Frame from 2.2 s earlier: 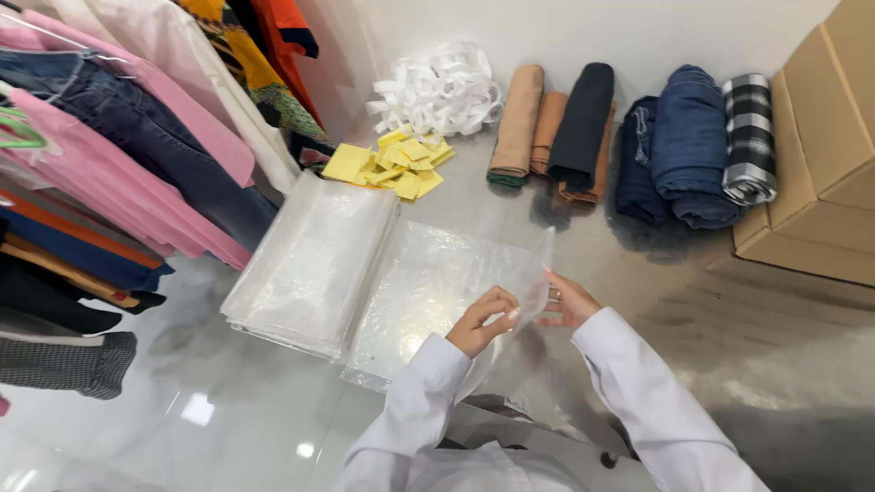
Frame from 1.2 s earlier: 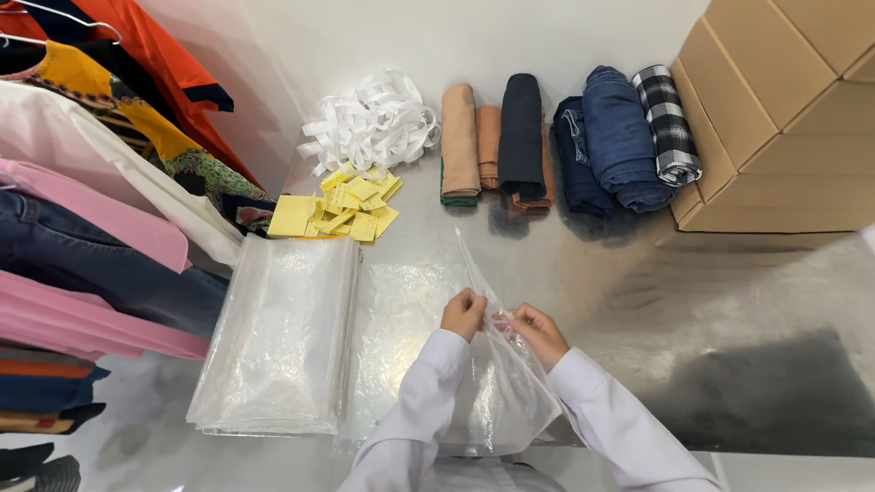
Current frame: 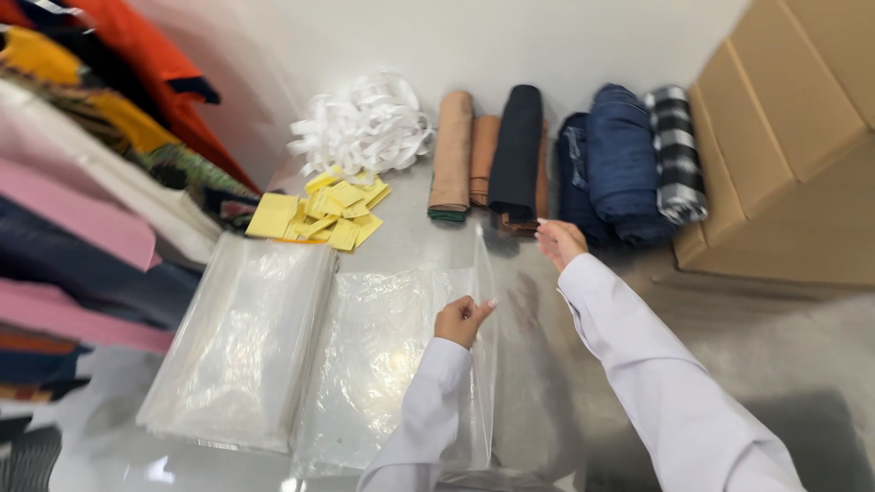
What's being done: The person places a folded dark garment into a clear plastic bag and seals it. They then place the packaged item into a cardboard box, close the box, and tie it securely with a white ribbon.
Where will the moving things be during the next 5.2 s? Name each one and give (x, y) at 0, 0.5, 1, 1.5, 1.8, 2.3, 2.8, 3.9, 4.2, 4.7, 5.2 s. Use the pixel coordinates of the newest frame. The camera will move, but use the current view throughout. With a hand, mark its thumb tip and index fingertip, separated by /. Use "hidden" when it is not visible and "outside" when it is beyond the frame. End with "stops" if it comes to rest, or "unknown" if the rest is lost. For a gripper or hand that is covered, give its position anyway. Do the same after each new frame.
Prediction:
clear plastic bag: (403, 366) (406, 374) (414, 371) (420, 368) (437, 369) (448, 376) (444, 365) (429, 381) (433, 380) (444, 384) (485, 383)
folded dark garment: (517, 150) (527, 147) (528, 147) (602, 267) (611, 344) (631, 359) (660, 339) (603, 407) (621, 421) (652, 444) (582, 383)
left hand: (493, 304)/(477, 323) (462, 313)/(446, 335) (468, 306)/(453, 329) (529, 322)/(513, 331) (548, 336)/(531, 339) (567, 347)/(549, 352) (565, 344)/(547, 347) (493, 300)/(493, 318) (494, 311)/(485, 324) (530, 312)/(518, 316) (624, 349)/(613, 353)
right hand: (537, 224)/(547, 221) (503, 181)/(538, 180) (513, 175)/(526, 176) (612, 304)/(614, 304) (636, 389)/(639, 343) (603, 350)/(620, 314) (657, 344)/(635, 344) (589, 396)/(566, 366) (592, 410)/(570, 371) (614, 429)/(588, 390) (588, 367)/(575, 341)

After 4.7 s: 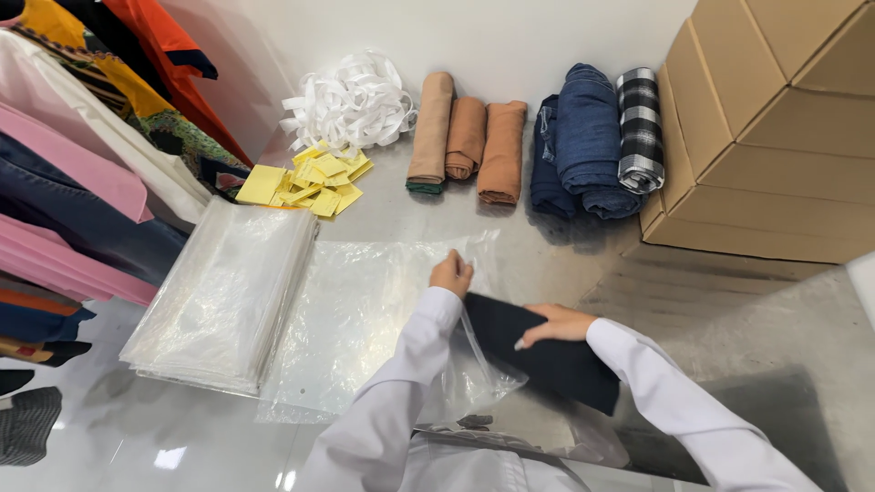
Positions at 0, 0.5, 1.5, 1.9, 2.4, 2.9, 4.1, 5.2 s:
clear plastic bag: (390, 325) (425, 323) (469, 318) (485, 326) (469, 341) (461, 346) (444, 327) (430, 344)
folded dark garment: (539, 353) (493, 309) (499, 323) (492, 342) (450, 316) (436, 289) (419, 259) (419, 259)
left hand: (471, 265)/(461, 269) (548, 295)/(539, 299) (498, 422)/(495, 409) (476, 423)/(468, 413) (410, 351)/(384, 350) (411, 375)/(402, 372) (398, 387)/(394, 396) (385, 465)/(376, 426)
right hand: (516, 347)/(507, 323) (503, 299)/(501, 284) (518, 319)/(510, 314) (506, 331)/(495, 323) (454, 290)/(451, 290) (435, 272)/(422, 274) (470, 402)/(467, 387) (538, 411)/(548, 423)

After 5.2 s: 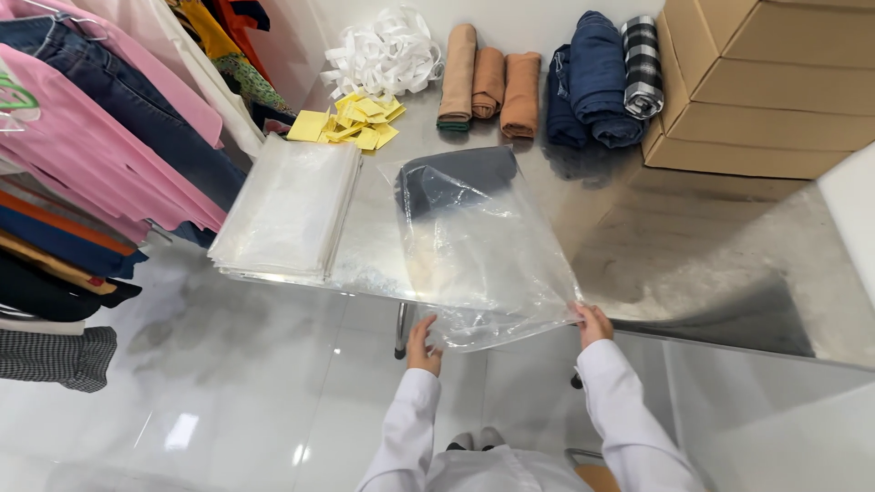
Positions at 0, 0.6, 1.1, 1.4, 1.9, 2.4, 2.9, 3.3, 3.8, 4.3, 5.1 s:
clear plastic bag: (479, 246) (483, 247) (475, 250) (471, 252) (465, 256) (482, 251) (472, 251) (472, 256) (468, 261) (462, 242) (500, 82)
folded dark garment: (457, 180) (457, 180) (457, 180) (457, 180) (457, 180) (457, 180) (457, 180) (457, 180) (460, 207) (460, 200) (500, 71)
left hand: (443, 347)/(434, 314) (412, 330)/(411, 334) (423, 342)/(426, 343) (528, 317)/(539, 323) (557, 327)/(555, 344) (404, 347)/(405, 364) (382, 330)/(380, 340) (382, 260)/(373, 266) (396, 243)/(392, 247) (391, 227)/(389, 235) (400, 60)/(403, 69)
right hand: (574, 301)/(583, 310) (579, 306)/(582, 305) (578, 320)/(573, 318) (573, 315)/(573, 327) (560, 323)/(571, 347) (592, 313)/(607, 331) (581, 278)/(582, 298) (555, 246)/(561, 247) (553, 239)/(553, 242) (538, 240)/(537, 244) (603, 56)/(597, 68)

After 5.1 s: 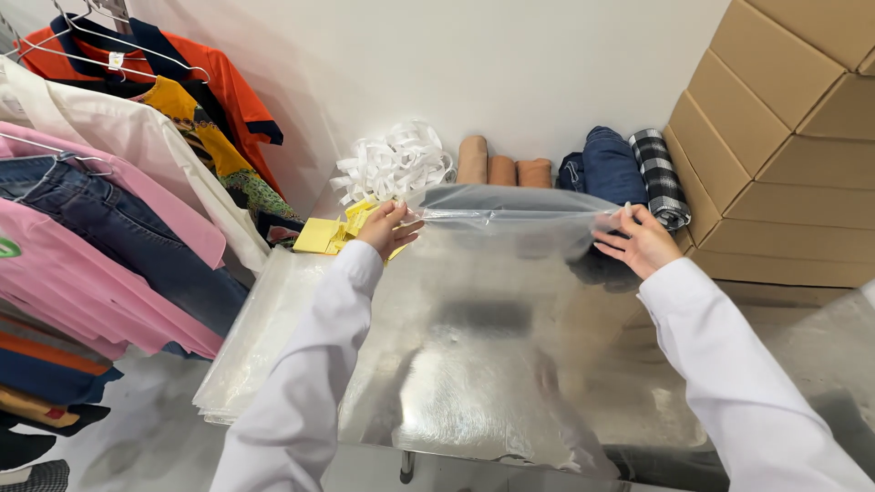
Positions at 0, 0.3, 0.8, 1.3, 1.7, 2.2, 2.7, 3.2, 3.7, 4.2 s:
clear plastic bag: (513, 225) (493, 288) (480, 366) (481, 369) (485, 353) (482, 341) (488, 339) (489, 341) (487, 341) (486, 350)
folded dark garment: (509, 205) (489, 279) (475, 355) (478, 351) (484, 327) (482, 313) (487, 309) (486, 312) (485, 314) (483, 326)
left hand: (405, 202)/(408, 210) (404, 278)/(403, 280) (400, 397)/(389, 409) (442, 361)/(425, 341) (440, 338)/(424, 319) (483, 317)/(468, 287) (482, 337)/(474, 309) (486, 344)/(470, 311) (483, 352)/(451, 312) (408, 342)/(394, 337)
right hand: (622, 205)/(617, 215) (604, 286)/(602, 290) (588, 392)/(577, 402) (533, 362)/(551, 352) (534, 346)/(560, 333) (483, 329)/(498, 294) (484, 341)/(500, 305) (484, 342)/(502, 307) (494, 357)/(515, 317) (571, 362)/(583, 351)

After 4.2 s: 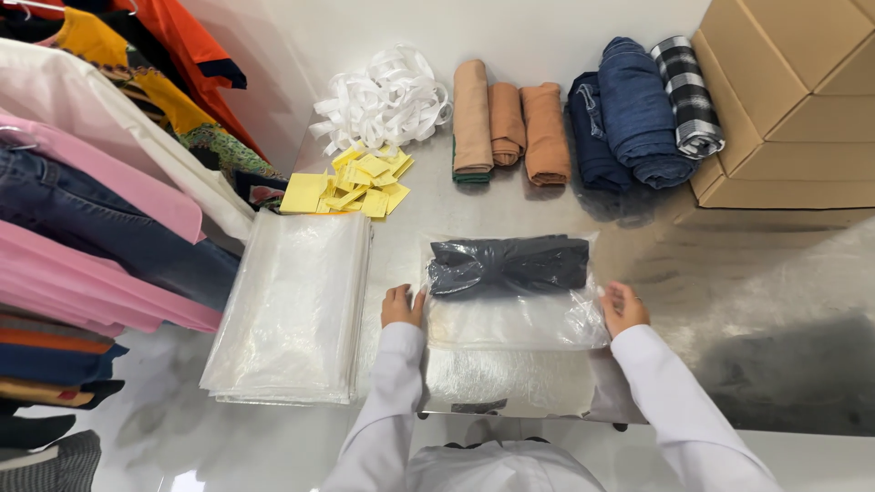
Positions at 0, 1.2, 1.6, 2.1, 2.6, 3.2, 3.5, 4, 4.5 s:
clear plastic bag: (511, 290) (509, 287) (508, 277) (506, 261) (490, 250) (515, 238) stops
folded dark garment: (509, 267) (503, 263) (504, 258) (498, 237) (483, 225) (505, 225) stops
left hand: (427, 288)/(411, 284) (451, 286)/(429, 291) (444, 279)/(436, 278) (449, 264)/(432, 265) (407, 233)/(391, 223) (486, 56)/(487, 62) outside outside outside
right hand: (598, 294)/(609, 282) (580, 280)/(590, 283) (568, 272)/(573, 274) (556, 258)/(564, 256) (568, 234)/(577, 232) outside outside unknown

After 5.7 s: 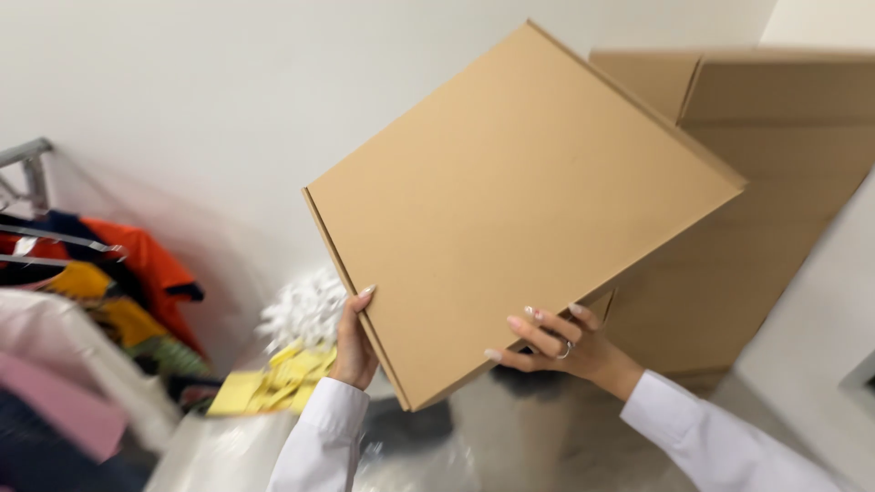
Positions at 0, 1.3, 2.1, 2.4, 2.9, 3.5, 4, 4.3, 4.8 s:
brown cardboard box: (513, 212) outside outside outside (597, 463) (596, 455) stops
left hand: (366, 289)/(383, 287) outside outside (487, 456)/(469, 435) (475, 326)/(469, 327) (501, 355)/(496, 351) outside outside (311, 484)/(303, 488)
right hand: (514, 352)/(491, 355) outside outside outside (746, 368)/(718, 361) (712, 395)/(723, 375) outside outside (433, 456)/(448, 441)

